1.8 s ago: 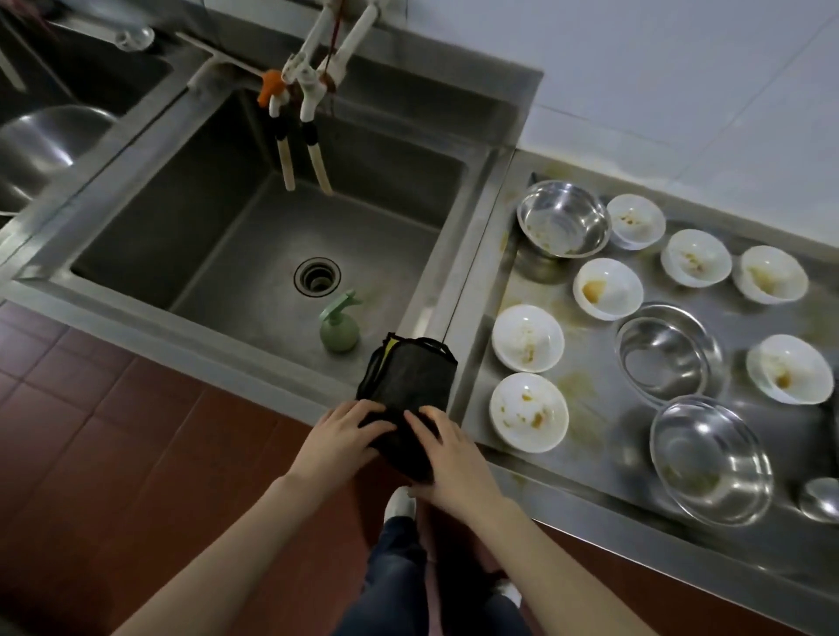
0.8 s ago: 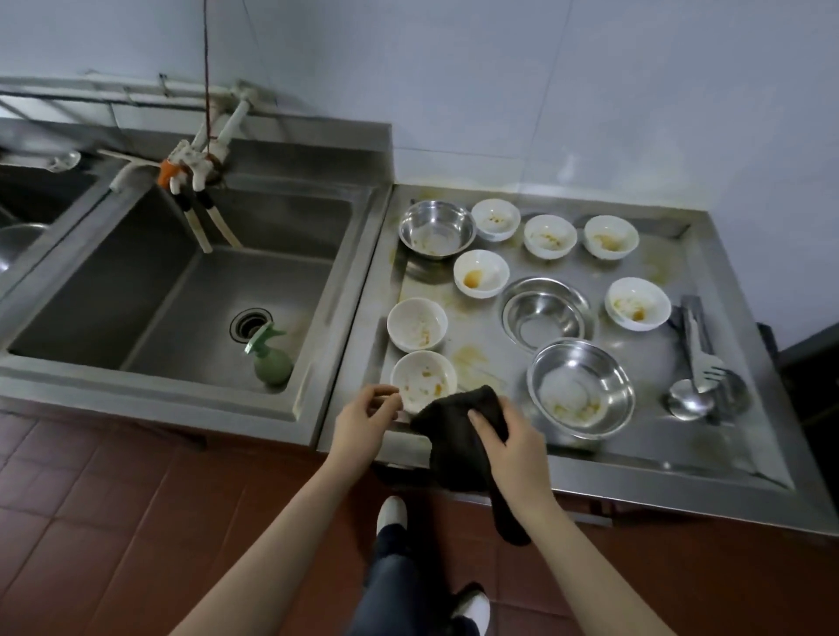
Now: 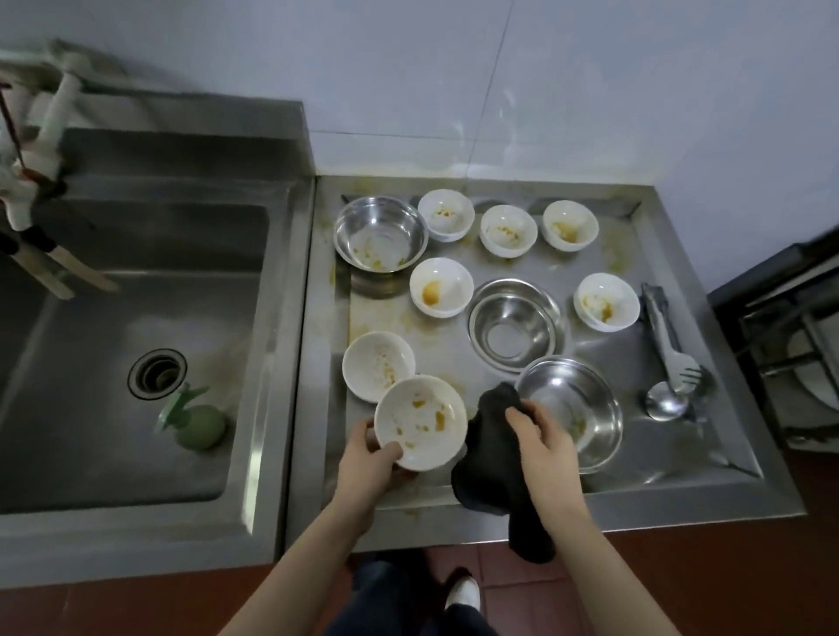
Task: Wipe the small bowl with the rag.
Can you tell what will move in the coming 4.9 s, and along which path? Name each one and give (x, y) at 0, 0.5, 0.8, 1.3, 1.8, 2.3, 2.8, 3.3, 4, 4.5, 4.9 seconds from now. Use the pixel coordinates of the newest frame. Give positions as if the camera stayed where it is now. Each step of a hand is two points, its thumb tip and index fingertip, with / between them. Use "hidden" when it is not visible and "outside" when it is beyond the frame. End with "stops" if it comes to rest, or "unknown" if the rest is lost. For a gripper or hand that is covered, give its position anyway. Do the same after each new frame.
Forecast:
black rag: (493, 466) (517, 372) (592, 350) (653, 231) (628, 209) (601, 216) (587, 221) (638, 211) (623, 231) (623, 231) (607, 198)
small white bowl: (419, 422) (475, 315) (545, 279) (605, 281) (595, 267) (567, 270) (544, 273) (570, 235) (575, 225) (557, 234) (572, 257)
left hand: (397, 451)/(388, 422) (466, 355)/(437, 312) (533, 322)/(511, 273) (579, 300)/(611, 225) (561, 273)/(610, 194) (538, 264)/(592, 194) (520, 248)/(585, 180) (552, 277)/(569, 187) (563, 263)/(584, 182) (544, 226)/(555, 142) (548, 260)/(581, 196)
right hand: (511, 409)/(504, 406) (513, 333)/(555, 308) (582, 290)/(602, 285) (636, 237)/(662, 214) (620, 219)/(633, 182) (598, 225)/(602, 188) (585, 232)/(587, 181) (621, 194)/(642, 155) (618, 194)/(635, 167) (619, 196)/(630, 143) (615, 200)/(618, 155)

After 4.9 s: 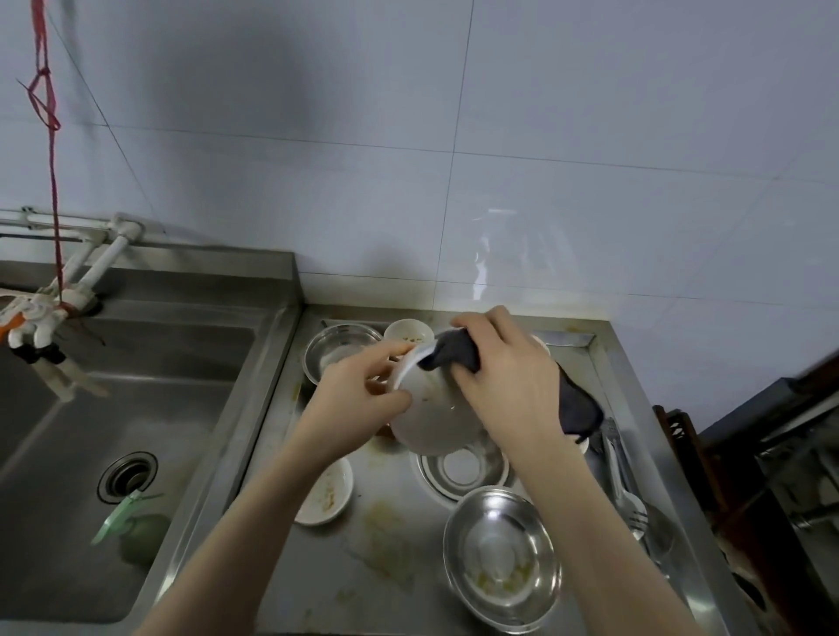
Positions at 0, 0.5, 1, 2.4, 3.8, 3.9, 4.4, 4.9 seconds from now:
black rag: (455, 351) (448, 356) (440, 377) (471, 444) (427, 448) (429, 457) (432, 437) (438, 439)
small white bowl: (437, 397) (433, 405) (413, 419) (436, 369) (435, 368) (420, 370) stops
left hand: (403, 401)/(426, 351) (398, 401)/(433, 354) (394, 394)/(434, 355) (416, 403)/(404, 341) (388, 374)/(396, 336) (376, 372)/(380, 336) (385, 366)/(384, 332) (392, 364)/(390, 334)
right hand: (461, 354)/(461, 320) (452, 357)/(449, 327) (442, 387)/(434, 347) (469, 355)/(487, 338) (412, 368)/(403, 345) (406, 391)/(398, 378) (424, 392)/(430, 380) (414, 390)/(432, 390)

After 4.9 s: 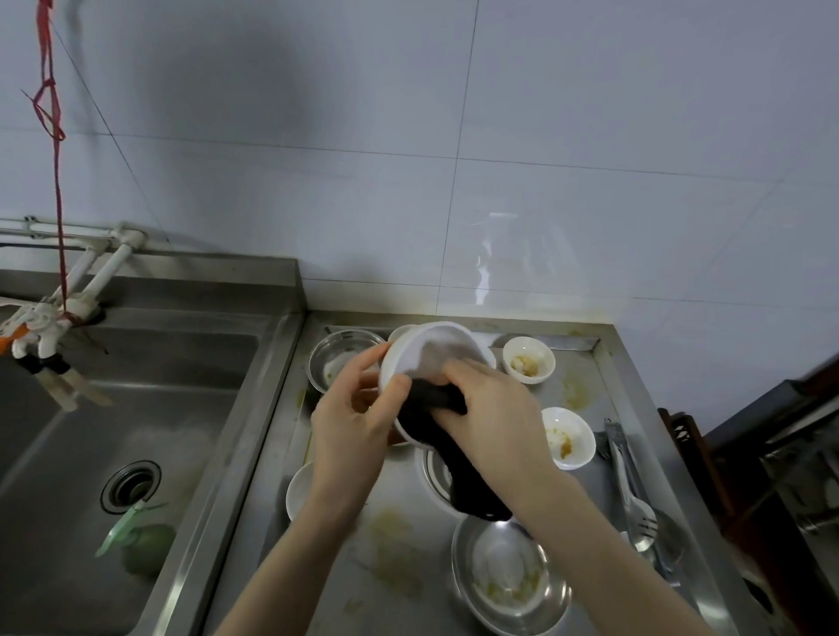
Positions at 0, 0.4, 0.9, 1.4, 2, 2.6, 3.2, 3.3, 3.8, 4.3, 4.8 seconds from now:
black rag: (450, 450) (450, 383) (455, 422) (444, 420) (481, 440) (469, 458) (425, 469) (433, 462) (442, 457) (465, 459) (498, 448)
small white bowl: (435, 378) (448, 393) (445, 368) (435, 378) (438, 391) (423, 384) (430, 347) (421, 346) (415, 356) (415, 364) (429, 390)
left hand: (403, 374)/(400, 344) (426, 384)/(423, 352) (420, 378)/(421, 345) (416, 389)/(405, 361) (405, 388)/(412, 344) (393, 352)/(406, 364) (415, 350)/(385, 322) (405, 350)/(376, 314) (412, 368)/(381, 315) (408, 402)/(384, 314) (431, 451)/(421, 347)
right hand: (425, 400)/(444, 400) (450, 364)/(466, 341) (446, 348)/(461, 339) (445, 360)/(459, 344) (466, 372)/(469, 341) (478, 404)/(466, 356) (443, 404)/(450, 376) (460, 384)/(466, 361) (475, 364)/(472, 343) (499, 358)/(495, 353) (500, 343)/(495, 353)

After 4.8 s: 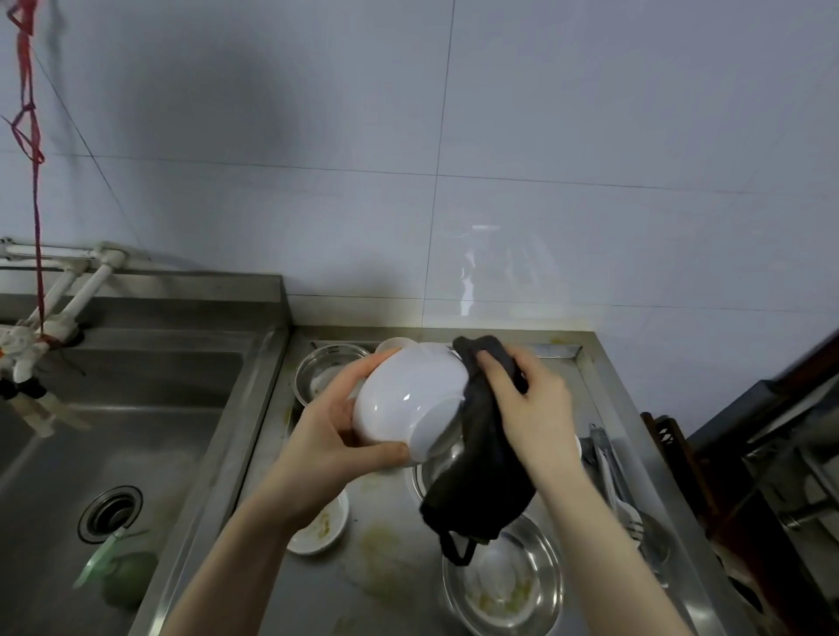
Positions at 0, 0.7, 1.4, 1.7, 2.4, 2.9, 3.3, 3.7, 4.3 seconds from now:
black rag: (481, 456) (487, 442) (462, 450) (440, 438) (407, 451) (408, 473) (411, 457) (436, 457) (441, 456)
small white bowl: (412, 401) (413, 411) (412, 417) (411, 420) (400, 359) (383, 369) (381, 364) (378, 374) (391, 432)
left hand: (415, 461)/(403, 359) (416, 465)/(425, 366) (404, 413)/(412, 349) (348, 354)/(395, 352) (321, 345)/(381, 327) (359, 357)/(347, 330) (345, 359)/(344, 331) (352, 381)/(343, 332) (399, 438)/(379, 350)
right hand: (480, 354)/(476, 363) (457, 347)/(465, 363) (434, 353)/(437, 357) (405, 382)/(409, 368) (413, 391)/(413, 372) (413, 400)/(414, 385) (421, 393)/(421, 379) (449, 361)/(448, 357) (382, 380)/(381, 363)

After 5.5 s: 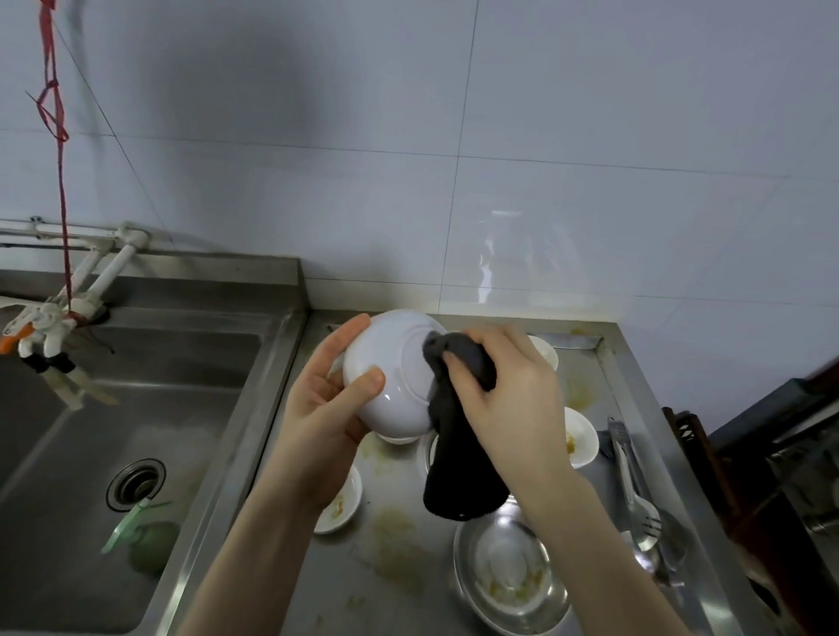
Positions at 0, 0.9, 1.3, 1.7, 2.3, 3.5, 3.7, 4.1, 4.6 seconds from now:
black rag: (458, 439) (432, 470) (461, 440) (444, 439) (323, 398) (313, 515) (367, 580) (396, 543) outside
small white bowl: (399, 374) (390, 379) (396, 387) (378, 379) (328, 411) (315, 449) (336, 485) (339, 537) (355, 509)
left hand: (379, 378)/(367, 324) (370, 374)/(360, 331) (367, 388)/(372, 335) (355, 388)/(350, 336) (331, 424)/(331, 371) (286, 457)/(311, 441) (290, 482)/(323, 460) (299, 530)/(321, 490) (309, 527)/(340, 499)
right hand: (453, 354)/(452, 343) (411, 408)/(408, 387) (455, 335)/(454, 334) (445, 340)/(445, 347) (314, 384)/(316, 366) (308, 489)/(313, 468) (379, 501)/(384, 484) (358, 483)/(358, 461) (364, 583)/(373, 555)

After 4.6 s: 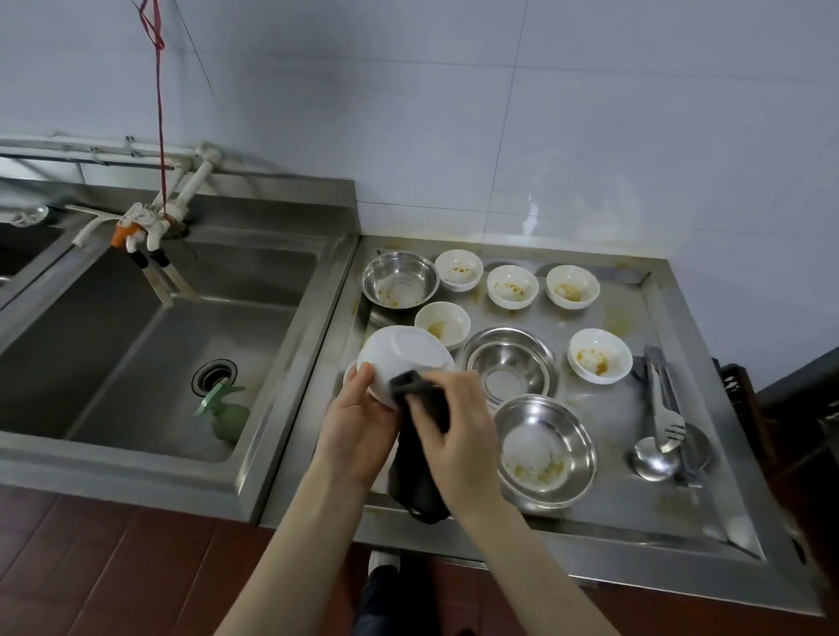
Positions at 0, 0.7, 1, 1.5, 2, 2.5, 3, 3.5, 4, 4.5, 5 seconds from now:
black rag: (413, 449) (469, 505) (469, 513) (446, 455) (429, 398) (444, 346) (473, 333) (486, 324) (485, 319) (487, 313) (506, 274)
small white bowl: (405, 365) (394, 445) (396, 451) stops
small white bowl: (354, 378) (354, 378) (354, 378) (354, 378) (376, 359) (423, 279) (467, 248) (477, 245) (463, 251) (466, 251) (471, 242)
left hand: (370, 363)/(392, 359) (387, 496)/(402, 471) (393, 521)/(408, 495) (353, 406)/(342, 400) (364, 389)/(352, 368) (405, 309)/(396, 266) (439, 274)/(433, 230) (441, 269)/(438, 218) (426, 269)/(432, 220) (451, 254)/(422, 191) (446, 277)/(458, 213)
right hand: (415, 396)/(422, 381) (462, 450)/(469, 441) (460, 457)/(467, 449) (446, 406)/(451, 396) (432, 361)/(427, 349) (455, 292)/(477, 285) (487, 272)/(518, 257) (505, 255)/(530, 256) (498, 253)/(529, 257) (510, 252)/(521, 257) (506, 225)/(522, 220)

